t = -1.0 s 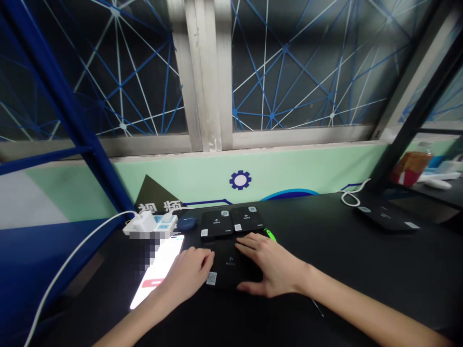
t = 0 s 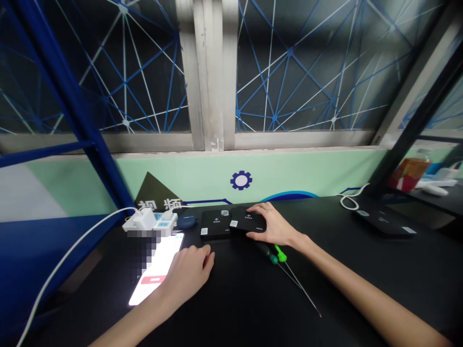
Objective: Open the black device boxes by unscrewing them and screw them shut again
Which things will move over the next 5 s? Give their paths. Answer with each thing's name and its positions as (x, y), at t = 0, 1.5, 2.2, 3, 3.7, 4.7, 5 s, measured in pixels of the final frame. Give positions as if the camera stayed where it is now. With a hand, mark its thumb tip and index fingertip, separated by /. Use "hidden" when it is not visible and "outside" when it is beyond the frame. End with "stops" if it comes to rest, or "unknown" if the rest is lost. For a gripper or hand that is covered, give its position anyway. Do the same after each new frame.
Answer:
black device box: (216, 223) (216, 226) (228, 263) (233, 270) (235, 251) (233, 262) (235, 260)
left hand: (211, 252)/(204, 267) (218, 258)/(220, 235) (225, 263)/(219, 240) (228, 277)/(220, 247) (224, 255)/(226, 245) (228, 295)/(225, 237) (227, 290)/(230, 232)
right hand: (250, 235)/(248, 214) (256, 220)/(250, 214) (253, 246)/(246, 235) (249, 283)/(241, 248) (252, 255)/(246, 246) (261, 229)/(276, 239) (261, 228)/(275, 239)

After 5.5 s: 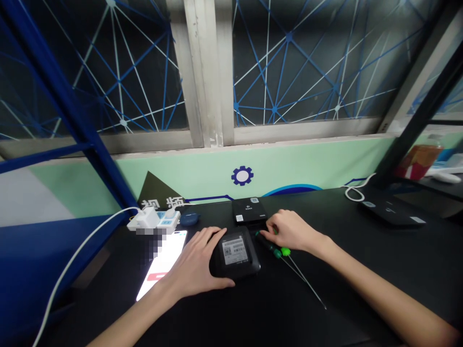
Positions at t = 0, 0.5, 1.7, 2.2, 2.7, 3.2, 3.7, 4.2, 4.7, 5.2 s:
black device box: (235, 254) (235, 257) (237, 256) (236, 257) (239, 262) (239, 263) (239, 262) (240, 260) (241, 263) (239, 255)
bright green and black screwdriver: (286, 252) (284, 248) (278, 226) (270, 238) (268, 231) (269, 229) (271, 226) (293, 211) (297, 208) (298, 208)
dark green and black screwdriver: (277, 254) (277, 254) (277, 254) (267, 263) (264, 234) stops
left hand: (233, 284)/(229, 230) (234, 287)/(230, 238) (235, 286)/(230, 238) (234, 287)/(231, 239) (235, 295)/(234, 241) (235, 296)/(234, 242) (236, 294)/(234, 242) (235, 276)/(227, 236) (239, 291)/(230, 240) (236, 280)/(227, 233)
right hand: (266, 231)/(278, 238) (276, 235)/(286, 236) (274, 235)/(273, 234) (260, 250)/(268, 247) (264, 237)/(261, 230) (265, 234)/(259, 227) (266, 228)/(258, 215) (278, 207)/(288, 216) (286, 203)/(296, 215) (288, 204)/(298, 216)

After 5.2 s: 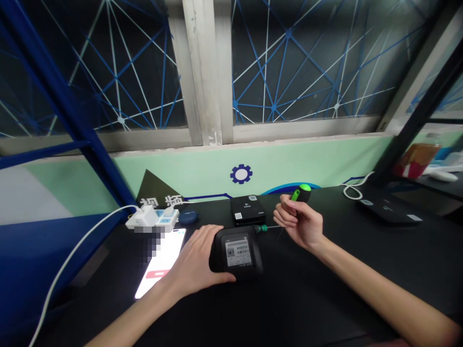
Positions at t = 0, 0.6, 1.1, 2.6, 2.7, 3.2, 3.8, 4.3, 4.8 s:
black device box: (237, 253) (234, 245) (236, 256) (244, 265) (243, 265) (245, 262) (245, 258) stops
bright green and black screwdriver: (296, 205) (293, 208) (290, 209) (276, 211) (273, 210) (258, 212) (256, 215) stops
left hand: (234, 278)/(226, 231) (229, 264)/(221, 221) (234, 279)/(223, 235) (236, 285)/(236, 240) (236, 286)/(236, 240) (238, 284)/(234, 240) (236, 277)/(232, 237) stops
right hand: (286, 202)/(296, 213) (281, 205)/(294, 215) (280, 206)/(293, 217) (270, 208)/(280, 219) (264, 209)/(275, 219) (241, 212)/(261, 221) (248, 233)/(251, 228) (251, 231)/(255, 234) (250, 233)/(251, 235)

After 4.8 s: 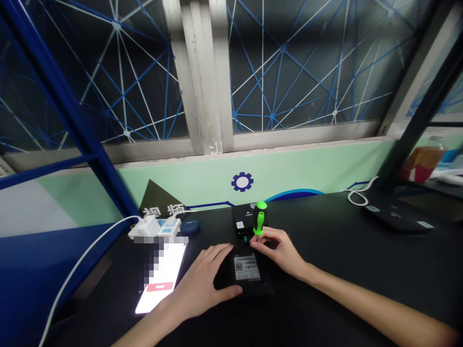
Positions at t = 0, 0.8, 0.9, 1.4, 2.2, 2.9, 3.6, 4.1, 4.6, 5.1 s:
bright green and black screwdriver: (259, 228) (260, 227) (260, 228) (257, 227) (260, 224) (257, 228) (259, 228) (264, 223) (292, 244) (286, 240)
left hand: (239, 290)/(235, 247) (230, 270)/(236, 247) (230, 269)/(236, 247) (230, 269)/(235, 248) (230, 268)/(236, 247) (231, 269)/(236, 248) (230, 270)/(235, 247) (231, 270)/(237, 249) (230, 269)/(240, 253) (231, 275)/(239, 255)
right hand: (252, 244)/(253, 246) (253, 242)/(253, 246) (252, 244)/(254, 244) (254, 241)/(252, 244) (254, 240)/(253, 243) (252, 244)/(252, 244) (252, 243)/(259, 241) (259, 235)/(255, 236) (271, 230)/(266, 247) (266, 228)/(266, 236)

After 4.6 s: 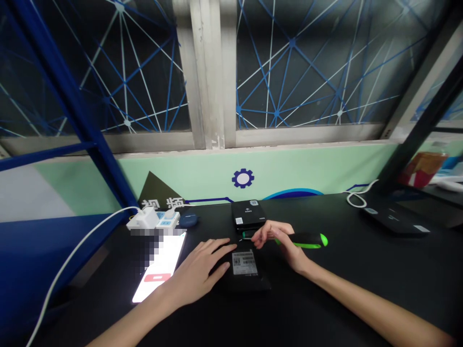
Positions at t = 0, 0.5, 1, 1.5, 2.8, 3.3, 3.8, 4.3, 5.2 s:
black device box: (245, 265) (246, 266) (246, 269) (247, 269) (246, 295) (244, 280) stops
bright green and black screwdriver: (291, 240) (285, 236) (281, 238) (281, 240) (288, 232) (287, 231) (255, 224) (259, 234) (260, 233)
left hand: (228, 262)/(238, 246) (228, 268)/(237, 249) (230, 276)/(237, 239) (233, 278)/(236, 239) (237, 293)/(242, 261) (234, 280)/(224, 258) (235, 275)/(224, 254) stops
right hand: (271, 226)/(265, 242) (266, 223)/(265, 231) (260, 227)/(262, 237) (259, 228)/(260, 239) (273, 218)/(279, 239) (270, 218)/(278, 240) (239, 221)/(256, 236) (248, 250)/(255, 246) (252, 250)/(252, 253)

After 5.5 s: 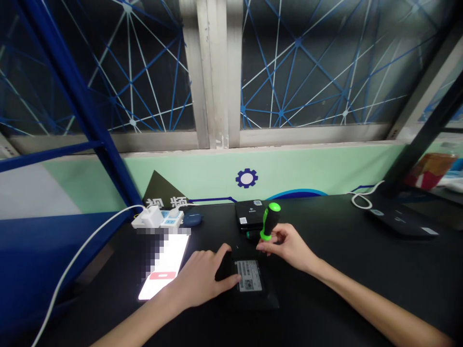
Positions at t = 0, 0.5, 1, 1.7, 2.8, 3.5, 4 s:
right hand: (258, 248)/(263, 246) (260, 245)/(259, 247) (257, 245)/(262, 243) (260, 244)/(260, 246) (259, 240)/(258, 240) (258, 247)/(257, 244) (258, 245)/(260, 236)

